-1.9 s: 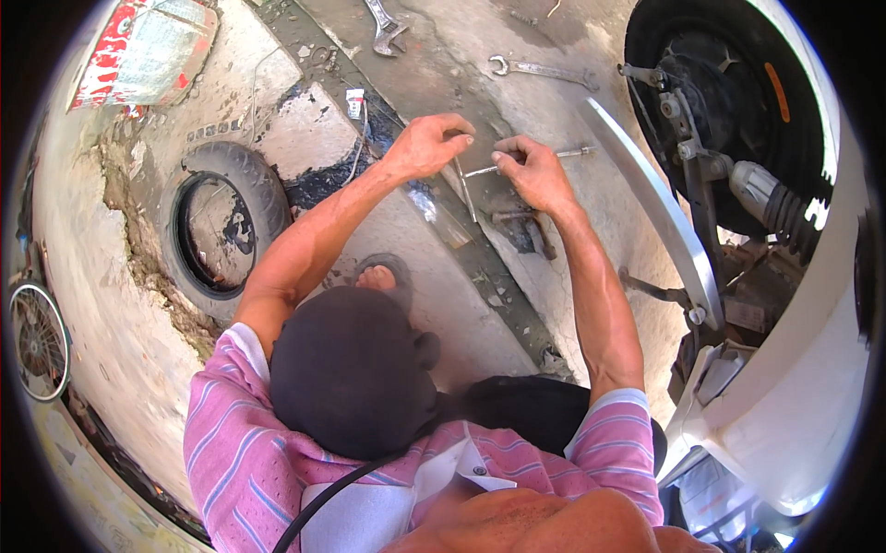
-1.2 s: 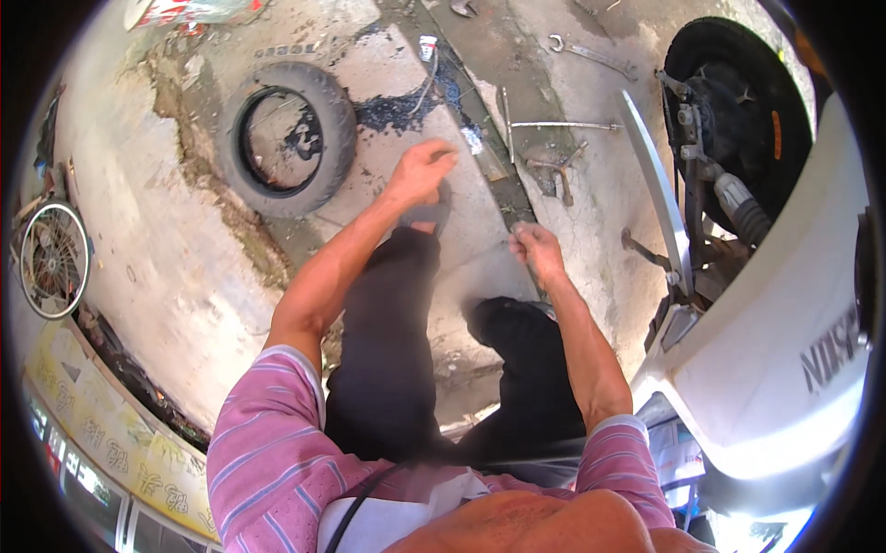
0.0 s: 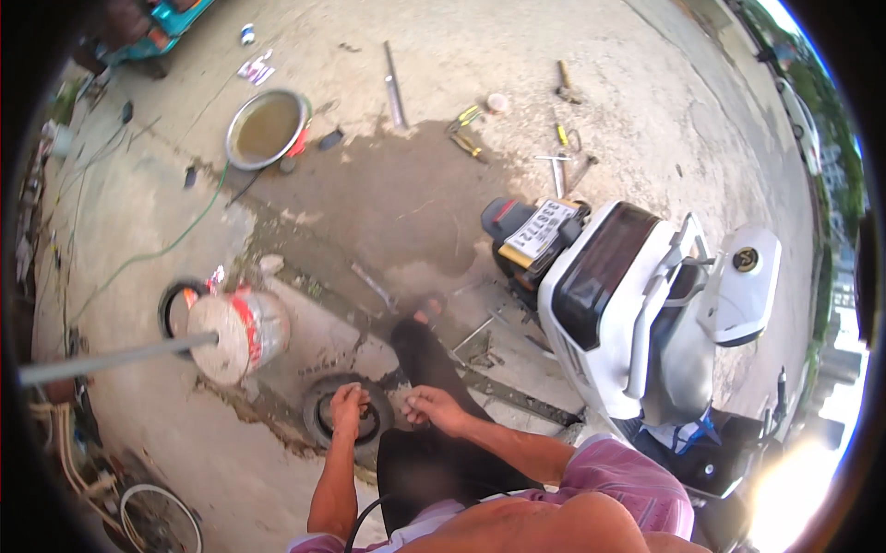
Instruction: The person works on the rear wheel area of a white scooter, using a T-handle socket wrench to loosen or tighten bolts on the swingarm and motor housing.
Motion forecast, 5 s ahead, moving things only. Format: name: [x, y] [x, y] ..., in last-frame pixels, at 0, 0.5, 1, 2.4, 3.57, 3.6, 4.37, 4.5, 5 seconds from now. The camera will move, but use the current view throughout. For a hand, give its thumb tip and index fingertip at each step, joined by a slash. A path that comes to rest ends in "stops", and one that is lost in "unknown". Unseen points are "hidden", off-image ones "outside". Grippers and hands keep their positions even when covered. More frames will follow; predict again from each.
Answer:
small metal nut: hidden hidden hidden hidden hidden hidden [438, 259] [432, 259] [457, 261]
left hand: [357, 388]/[359, 385] [369, 229]/[374, 229] [362, 166]/[362, 174] [454, 164]/[455, 171] [437, 217]/[443, 224] [437, 218]/[444, 225] [435, 253]/[439, 256] [427, 256]/[432, 261] [450, 266]/[453, 268]
right hand: [411, 399]/[404, 401] [433, 290]/[422, 288] [367, 218]/[361, 216] [429, 226]/[428, 223] [493, 284]/[490, 288] [494, 282]/[490, 288] [493, 280]/[484, 285] [494, 281]/[486, 286] [489, 290]/[486, 291]

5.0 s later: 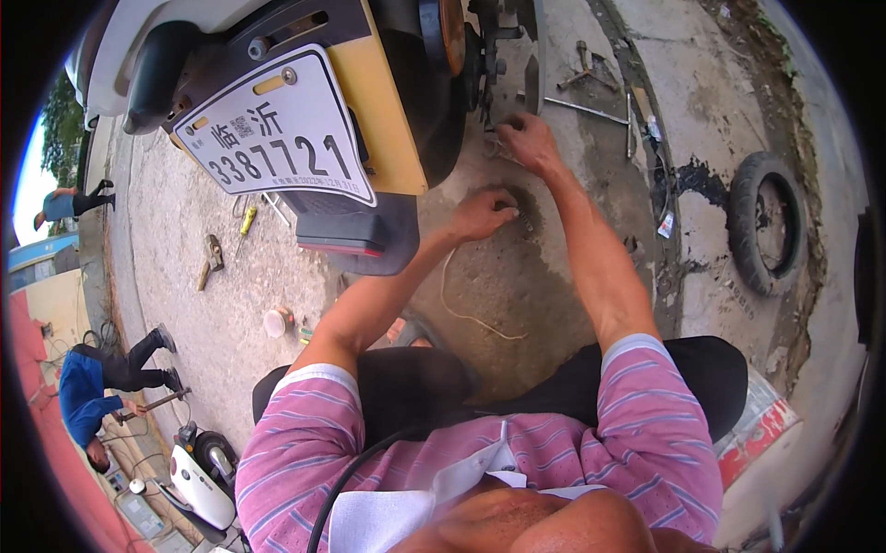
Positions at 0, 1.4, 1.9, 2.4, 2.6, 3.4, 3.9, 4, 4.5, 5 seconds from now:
metal brake lever arm: [486, 102] [486, 102] [486, 102] [486, 102] [486, 102] [514, 115] [524, 115] stops
left hand: [515, 213]/[513, 205] [504, 166]/[498, 163] [501, 159]/[500, 161] [497, 154]/[503, 157] [496, 155]/[503, 156] [486, 139]/[491, 141] stops
right hand: [503, 127]/[506, 130] [502, 102]/[494, 101] [498, 104]/[491, 102] [498, 102]/[490, 104] [498, 102]/[489, 103] [492, 108]/[486, 106] [488, 120]/[488, 121] [494, 110]/[490, 111] [482, 114]/[474, 114] [483, 93]/[480, 97]

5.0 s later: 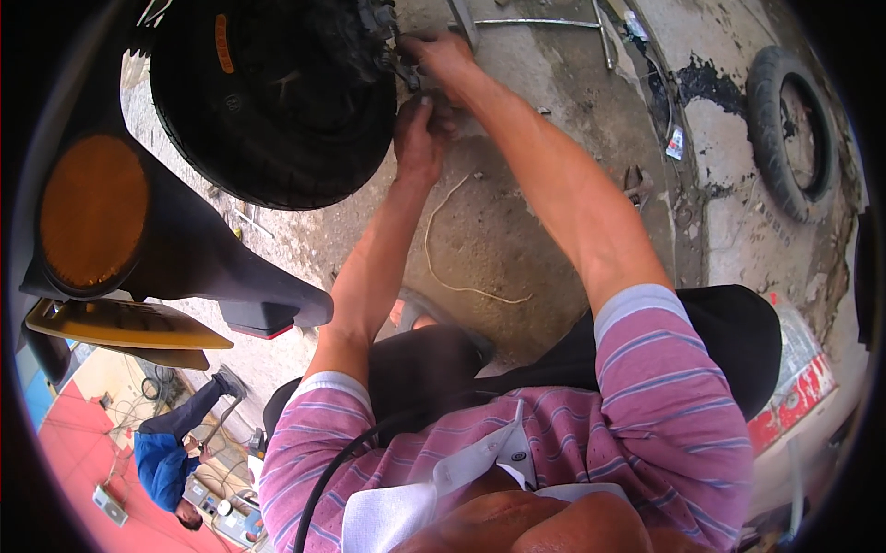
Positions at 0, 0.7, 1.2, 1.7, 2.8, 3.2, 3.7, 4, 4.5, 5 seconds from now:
left hand: [425, 99]/[433, 94] [413, 96]/[421, 92] [399, 81]/[412, 74] [400, 81]/[418, 71] [409, 82]/[421, 76] [403, 83]/[419, 66] [396, 77]/[418, 63] [398, 77]/[417, 61] [403, 89]/[423, 82] [420, 93]/[426, 101]
right hand: [400, 43]/[403, 46] [396, 27]/[395, 31] [399, 41]/[403, 48] [406, 54]/[415, 59] [415, 72]/[420, 83] [408, 58]/[415, 64] [403, 60]/[408, 62] [390, 52]/[403, 58] [394, 45]/[402, 59] [397, 49]/[403, 60]

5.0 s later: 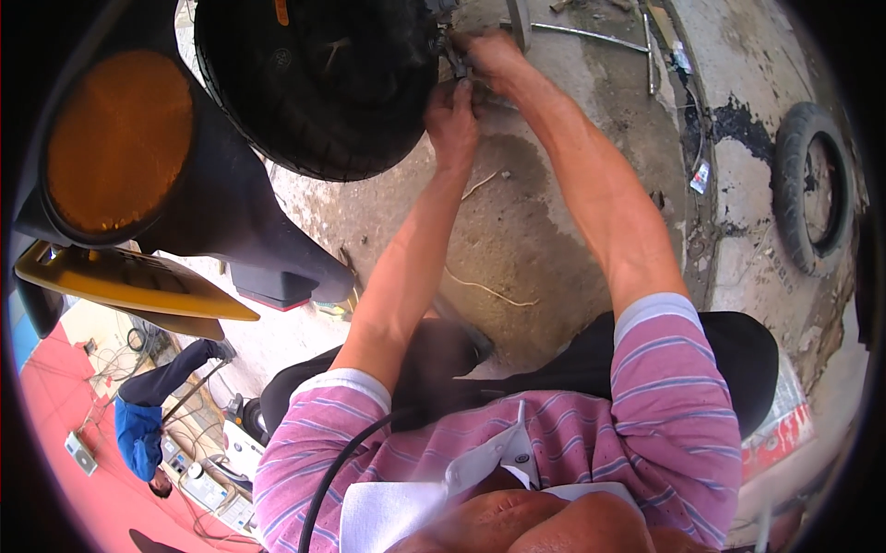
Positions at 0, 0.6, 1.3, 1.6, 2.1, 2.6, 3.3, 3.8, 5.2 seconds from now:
left hand: [464, 83]/[468, 92] [473, 82]/[480, 91] [485, 199]/[484, 195] [389, 246]/[377, 249] [362, 244]/[358, 239] [481, 159]/[479, 153] [481, 93]/[481, 83] [481, 99]/[480, 89] [469, 82]/[466, 68]
right hand: [448, 35]/[451, 47] [465, 36]/[465, 44] [473, 39]/[473, 47] [474, 45]/[474, 50] [464, 50]/[462, 59] [488, 50]/[476, 60] [491, 80]/[488, 82] [492, 73]/[492, 70] [482, 72]/[484, 65]

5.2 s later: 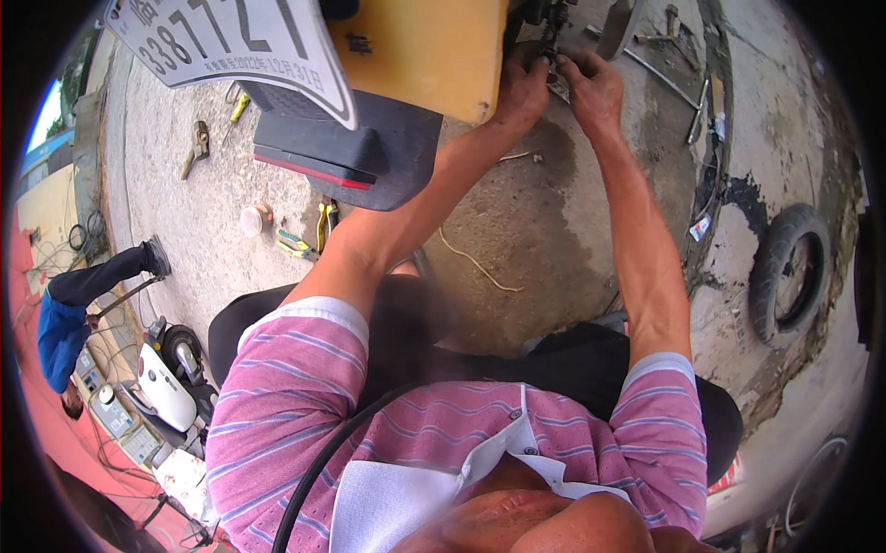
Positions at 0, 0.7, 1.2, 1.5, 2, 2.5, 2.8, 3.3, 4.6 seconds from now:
left hand: [543, 62]/[543, 49] [547, 64]/[538, 46] [562, 64]/[546, 53] [555, 60]/[538, 51] [554, 57]/[532, 49] [554, 60]/[533, 48] [548, 58]/[529, 48] [556, 60]/[539, 53] [563, 64]/[546, 53]
right hand: [561, 58]/[563, 53] [565, 55]/[560, 58] [576, 40]/[566, 43] [556, 40]/[550, 47] [546, 35]/[537, 38] [554, 31]/[542, 31] [549, 27]/[540, 30] [557, 29]/[544, 29] [570, 32]/[562, 32]

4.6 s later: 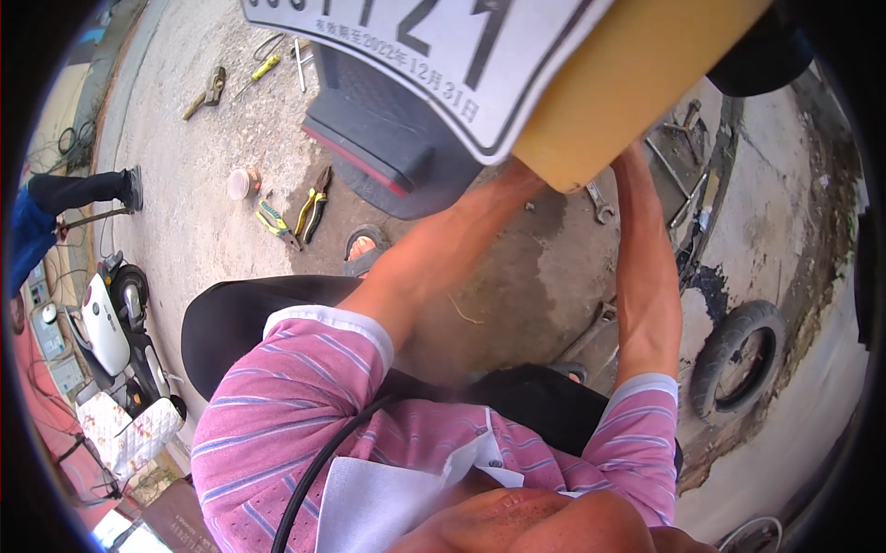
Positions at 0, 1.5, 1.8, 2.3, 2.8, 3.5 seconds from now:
left hand: [581, 129]/[570, 115] [592, 121]/[596, 130] [583, 120]/[586, 126] [575, 126]/[556, 114] [577, 125]/[565, 116] [575, 127]/[565, 116]
right hand: [597, 101]/[590, 98] [599, 97]/[591, 107] [595, 89]/[588, 97] [588, 90]/[582, 97] stops

